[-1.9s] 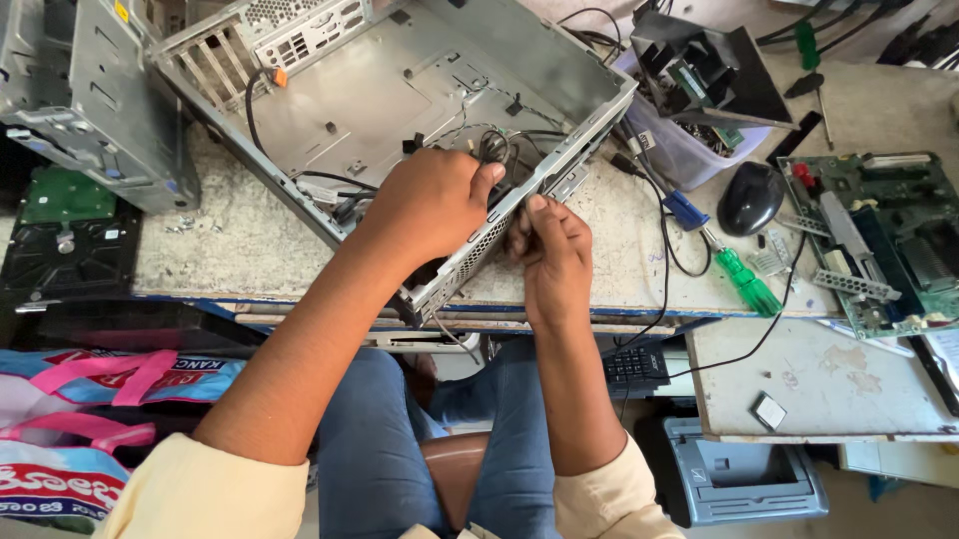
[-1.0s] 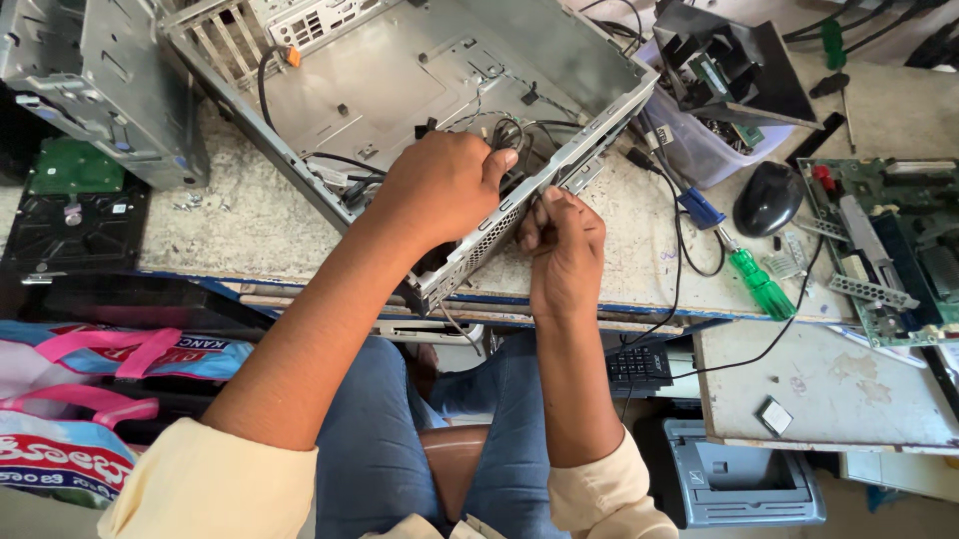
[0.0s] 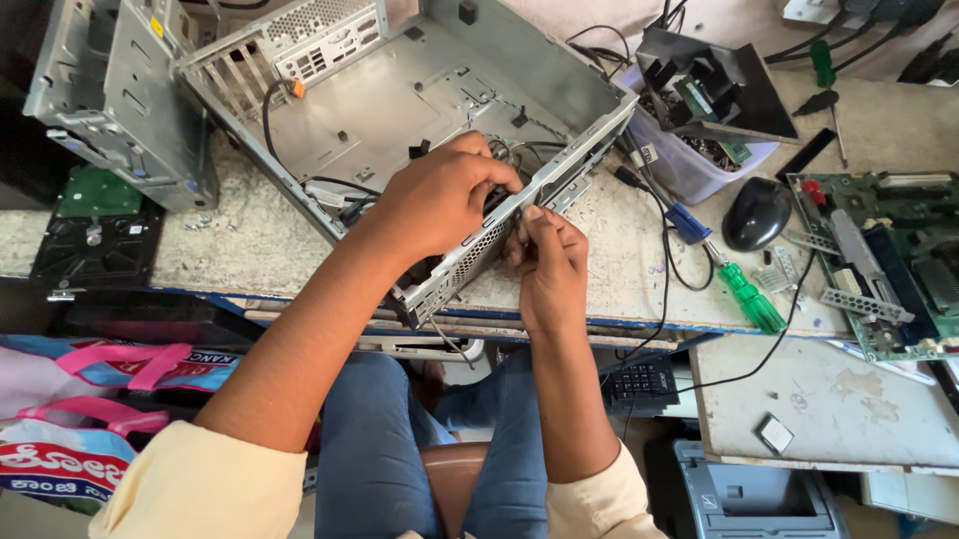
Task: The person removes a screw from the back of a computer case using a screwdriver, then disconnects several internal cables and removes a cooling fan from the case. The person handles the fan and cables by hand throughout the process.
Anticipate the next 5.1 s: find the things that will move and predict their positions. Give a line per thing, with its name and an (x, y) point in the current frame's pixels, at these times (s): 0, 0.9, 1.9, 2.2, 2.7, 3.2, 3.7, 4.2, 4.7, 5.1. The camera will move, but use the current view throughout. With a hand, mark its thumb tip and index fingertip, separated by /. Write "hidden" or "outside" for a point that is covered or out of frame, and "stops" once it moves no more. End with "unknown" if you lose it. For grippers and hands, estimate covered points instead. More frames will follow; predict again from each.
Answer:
black cooling fan: hidden (492, 200) (496, 200) (493, 203) (486, 202) (473, 210) (475, 216) (453, 235) (448, 235) (445, 234)
left hand: (481, 192)/(514, 187) (479, 187)/(509, 185) (486, 190)/(517, 185) (483, 192)/(517, 187) (481, 187)/(508, 184) (467, 185)/(494, 178) (479, 190)/(505, 188) (493, 187)/(485, 177) (496, 183)/(464, 197) (489, 174)/(463, 185)
right hand: (533, 212)/(527, 241) (536, 212)/(528, 232) (533, 211)/(524, 237) (537, 205)/(536, 227) (524, 225)/(516, 186) (521, 223)/(513, 183) (517, 226)/(530, 180) (516, 273)/(532, 258) (508, 258)/(518, 263) (511, 265)/(520, 259)

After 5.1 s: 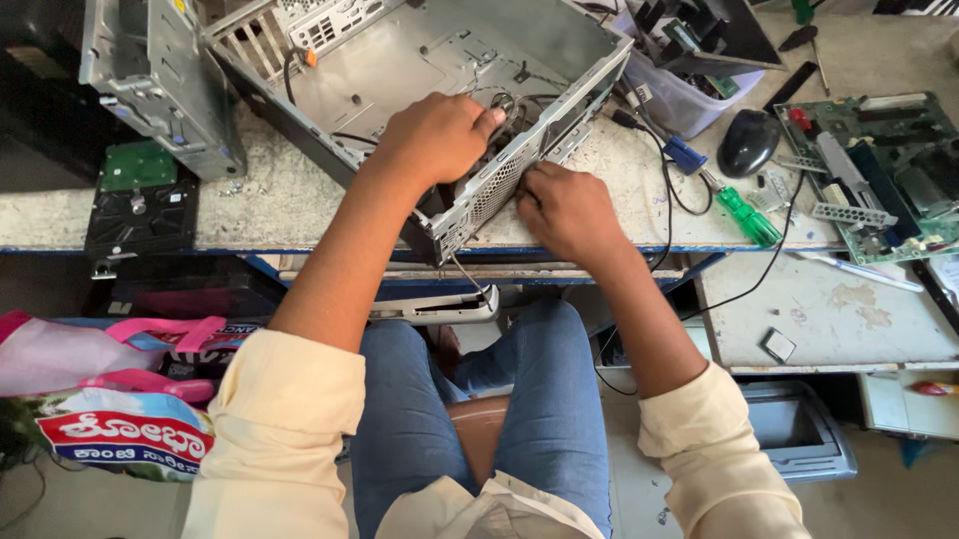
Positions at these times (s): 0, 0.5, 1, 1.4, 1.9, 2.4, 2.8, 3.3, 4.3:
black cooling fan: (462, 177) (467, 175) (477, 162) (473, 172) (473, 176) (479, 170) (479, 175) (477, 173) (456, 174)
left hand: (499, 113)/(474, 131) (511, 127)/(511, 118) (548, 115)/(508, 168) (531, 120)/(512, 148) (541, 109)/(522, 143) (542, 112)/(519, 145) (544, 114)/(521, 150) (543, 111)/(517, 147) (509, 91)/(463, 149)

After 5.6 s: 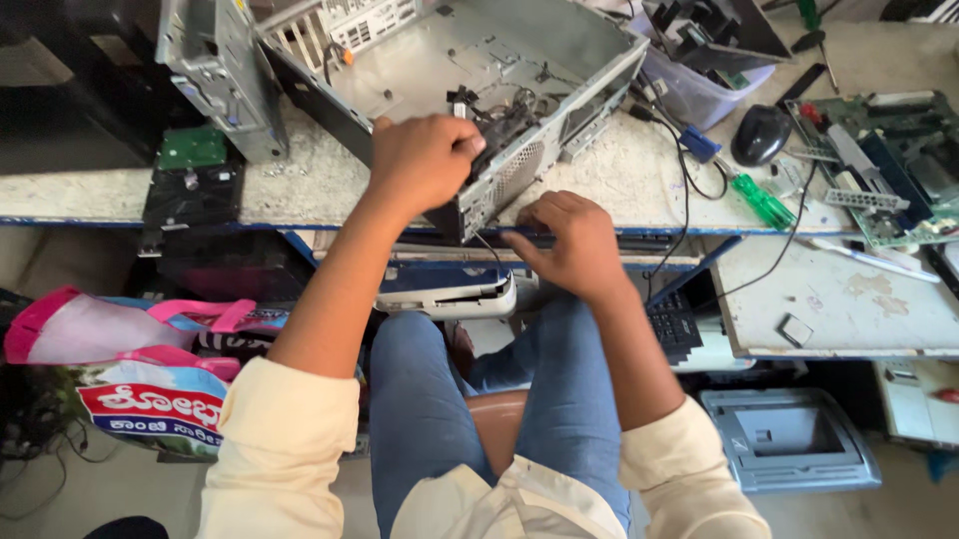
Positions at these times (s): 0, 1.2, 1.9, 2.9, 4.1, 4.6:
left hand: (480, 142)/(475, 152) (477, 129)/(470, 139) (473, 143)/(474, 145) (460, 217)/(521, 152) (468, 201)/(505, 119) (470, 198)/(503, 116)
right hand: (512, 237)/(528, 224) (502, 238)/(510, 232) (502, 233)/(511, 226) (501, 231)/(502, 221) stops

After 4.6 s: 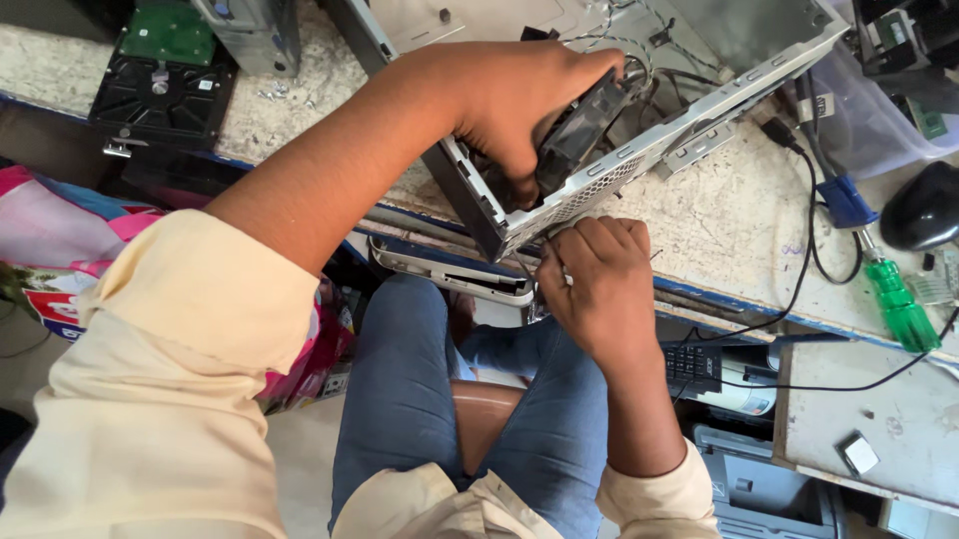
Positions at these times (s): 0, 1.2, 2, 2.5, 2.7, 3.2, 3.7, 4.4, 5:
black cooling fan: (580, 129) (581, 128) (580, 123) (582, 121) (582, 118) (590, 114) (589, 111) (578, 112) (571, 118)
left hand: (519, 194)/(599, 90) (513, 192)/(603, 75) (515, 190)/(583, 54) (516, 190)/(577, 75) (518, 186)/(580, 76) (527, 185)/(585, 69) (530, 195)/(573, 104) (525, 179)/(596, 69) (518, 182)/(579, 88)
right hand: (547, 255)/(553, 250) (545, 239)/(547, 231) (537, 244)/(548, 228) (541, 239)/(553, 224) (544, 236)/(548, 235) (545, 242)/(545, 227) (539, 241)/(544, 240) (619, 220)/(652, 215) (582, 145)/(555, 84)

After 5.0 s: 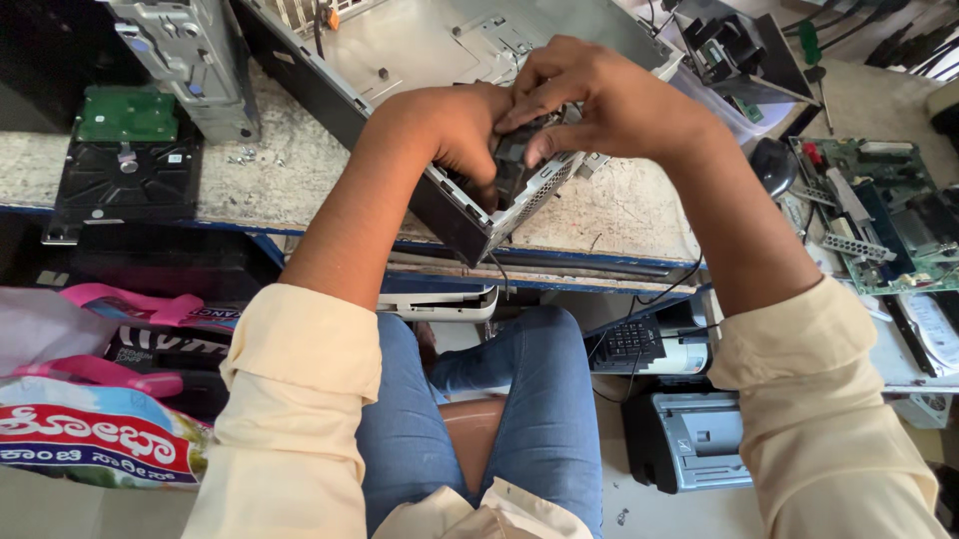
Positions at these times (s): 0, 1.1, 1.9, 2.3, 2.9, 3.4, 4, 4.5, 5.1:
left hand: (483, 209)/(514, 130) (483, 214)/(525, 120) (484, 218)/(515, 109) (476, 222)/(510, 121) (481, 219)/(494, 147) (494, 212)/(464, 163) (496, 214)/(462, 169) (498, 206)/(465, 167) (486, 200)/(468, 160)
right hand: (532, 171)/(503, 129) (508, 270)/(538, 245) (526, 178)/(495, 142) (528, 187)/(508, 141) (512, 184)/(502, 142) (515, 202)/(494, 154) (519, 194)/(502, 147) (517, 192)/(495, 151) (519, 193)/(503, 155)

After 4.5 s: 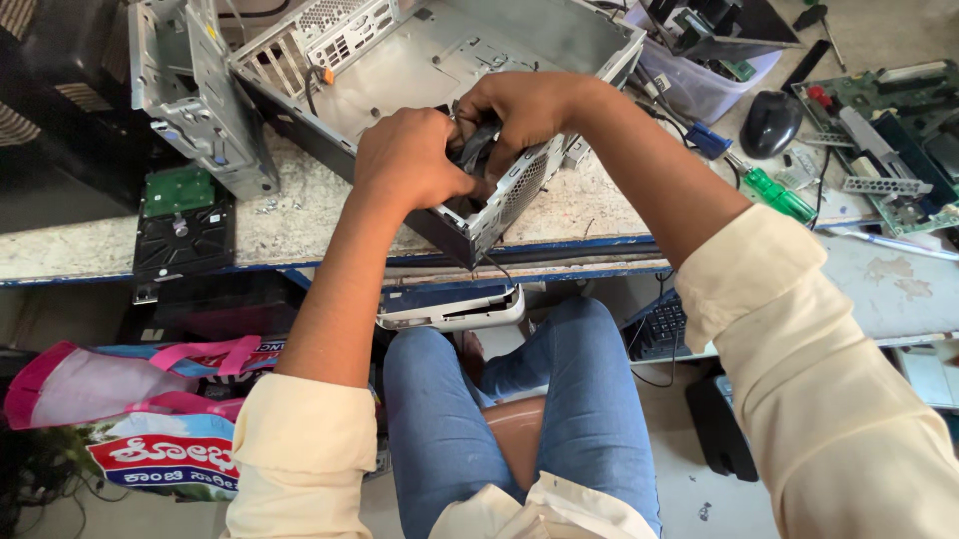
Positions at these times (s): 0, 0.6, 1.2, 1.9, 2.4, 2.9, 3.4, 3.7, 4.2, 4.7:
black cooling fan: (477, 150) (480, 150) (478, 120) (501, 87) (519, 31) (522, 25) (536, 44) (523, 60) (523, 48) (560, 31)
bundle of internal cables: (480, 129) (480, 129) (480, 129) (480, 129) (505, 133) (481, 129) (475, 138) (479, 139) stops
left hand: (480, 196)/(446, 169) (470, 194)/(450, 163) (477, 149)/(441, 76) (461, 107)/(455, 101) (484, 138)/(468, 97) (511, 144)/(491, 114) (488, 141)/(489, 123) (509, 126)/(531, 96) (526, 119)/(532, 92) (493, 116)/(509, 116)
right hand: (498, 182)/(473, 150) (499, 182)/(479, 152) (487, 155)/(472, 120) (508, 68)/(503, 36) outside outside (556, 1)/(557, 4) (545, 45)/(561, 27) (553, 18)/(561, 7) outside

